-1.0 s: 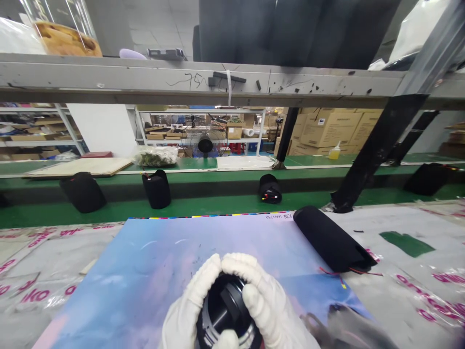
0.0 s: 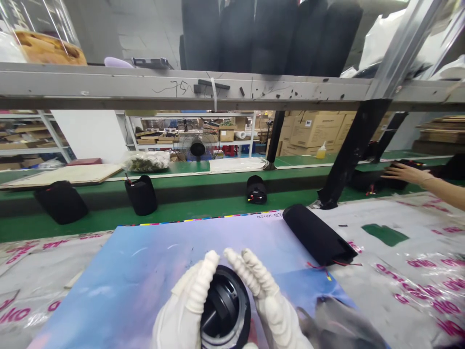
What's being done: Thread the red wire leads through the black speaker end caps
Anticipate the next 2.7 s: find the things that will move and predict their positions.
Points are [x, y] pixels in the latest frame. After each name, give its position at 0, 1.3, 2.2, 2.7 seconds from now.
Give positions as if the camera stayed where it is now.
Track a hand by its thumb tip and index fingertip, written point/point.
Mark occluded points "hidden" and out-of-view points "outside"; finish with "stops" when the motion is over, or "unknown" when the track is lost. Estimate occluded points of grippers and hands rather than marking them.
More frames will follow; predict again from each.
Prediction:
black fabric-covered cylindrical speaker with red wires: [225, 310] [225, 287] [221, 273] [221, 273]
left hand: [230, 296]/[220, 255] [176, 249]/[184, 240] [218, 235]/[220, 245] unknown
right hand: [259, 299]/[234, 252] outside/[235, 237] [229, 237]/[227, 233] [230, 246]/[219, 249]

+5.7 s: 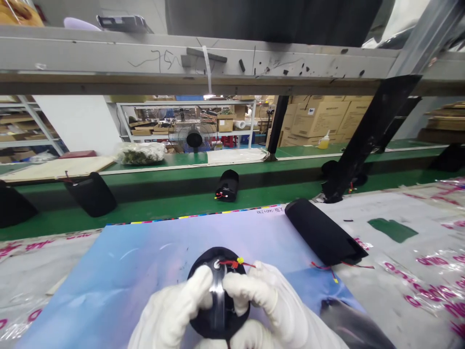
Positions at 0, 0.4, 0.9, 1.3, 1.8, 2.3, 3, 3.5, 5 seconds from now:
black fabric-covered cylindrical speaker with red wires: [219, 294] [216, 290] [224, 286] [220, 285] [222, 287] [218, 277] [216, 285] [203, 278] [340, 186]
right hand: [229, 330]/[225, 286] [237, 333]/[229, 318] [257, 291]/[239, 280] [230, 303]/[223, 298] [237, 317]/[215, 314] [239, 315]/[218, 317] outside/[234, 236] outside/[192, 249] [343, 170]/[343, 163]

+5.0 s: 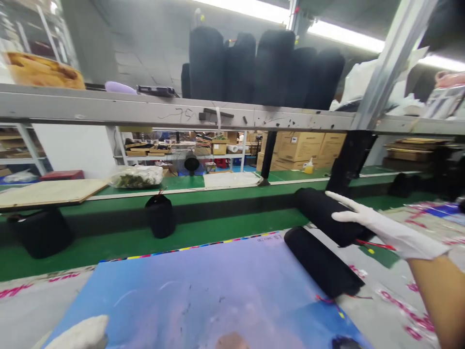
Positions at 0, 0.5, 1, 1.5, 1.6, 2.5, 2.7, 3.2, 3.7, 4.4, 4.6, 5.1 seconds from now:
black fabric-covered cylindrical speaker with red wires: [331, 216] [310, 259] [265, 266] [275, 269] stops
black fabric-covered cylindrical speaker with red wires: [322, 262] [287, 280] [254, 318] [222, 316] [213, 315] [212, 283] [211, 283] [206, 296] [207, 309] [210, 310] stops
right hand: [332, 204]/[331, 197] [307, 258]/[299, 231] [251, 293]/[247, 257] outside/[248, 268] outside/[242, 270] [203, 324]/[229, 243] [204, 329]/[228, 245] outside/[210, 250] [219, 299]/[202, 262] [226, 275]/[211, 260] [223, 304]/[212, 259] [230, 277]/[215, 260]

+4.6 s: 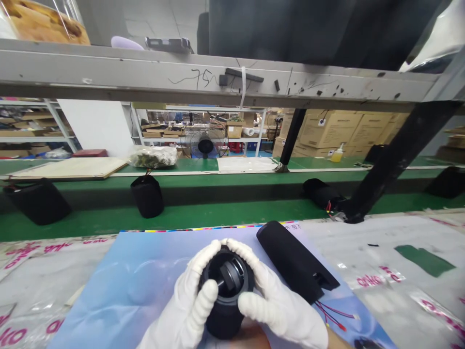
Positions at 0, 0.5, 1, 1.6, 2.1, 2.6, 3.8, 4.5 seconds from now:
black fabric-covered cylindrical speaker with red wires: [225, 293] [225, 291] [226, 289] [228, 296] [228, 285] [226, 280] [228, 282] [226, 278]
left hand: [210, 277]/[215, 244] [202, 255]/[213, 241] [227, 297]/[213, 241] [188, 246]/[197, 233] [221, 313]/[195, 252] [215, 306]/[186, 254] [235, 309]/[226, 308] [225, 290]/[236, 299]
right hand: [241, 291]/[228, 243] [247, 264]/[230, 244] [239, 303]/[223, 246] [253, 249]/[237, 270] [233, 317]/[233, 244] [250, 301]/[248, 239] unknown

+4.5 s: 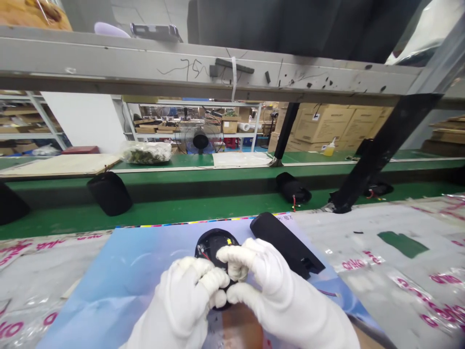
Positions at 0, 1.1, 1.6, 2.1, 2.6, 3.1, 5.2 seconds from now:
black fabric-covered cylindrical speaker with red wires: [219, 267] [220, 274] [218, 285] [214, 278] [216, 281] [198, 262] [207, 293]
left hand: [217, 277]/[228, 284] [209, 306]/[199, 282] [222, 313]/[214, 316] [175, 314]/[178, 307] [192, 284]/[183, 249] [206, 286]/[177, 259] [213, 320]/[206, 305]
right hand: [236, 282]/[226, 258] [241, 287]/[233, 296] [238, 310]/[221, 299] [249, 290]/[227, 295] [255, 296]/[250, 241] [229, 262]/[214, 244] [221, 340]/[212, 295]

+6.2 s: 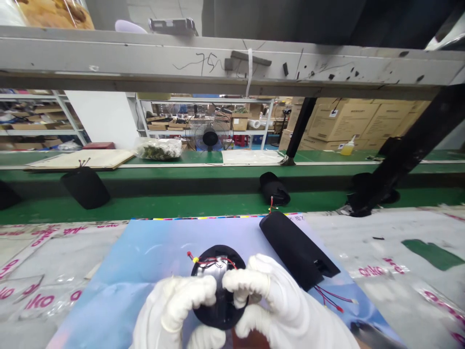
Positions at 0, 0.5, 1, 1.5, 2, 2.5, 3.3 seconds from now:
black fabric-covered cylindrical speaker with red wires: [220, 288] [221, 280] [232, 283] [227, 267] [229, 268] [232, 281] [243, 281]
right hand: [238, 317]/[228, 292] [248, 297]/[232, 289] [244, 251]/[232, 233] [245, 298]/[244, 294] [242, 295]/[241, 293] [263, 289]/[257, 265] [238, 272]/[232, 246]

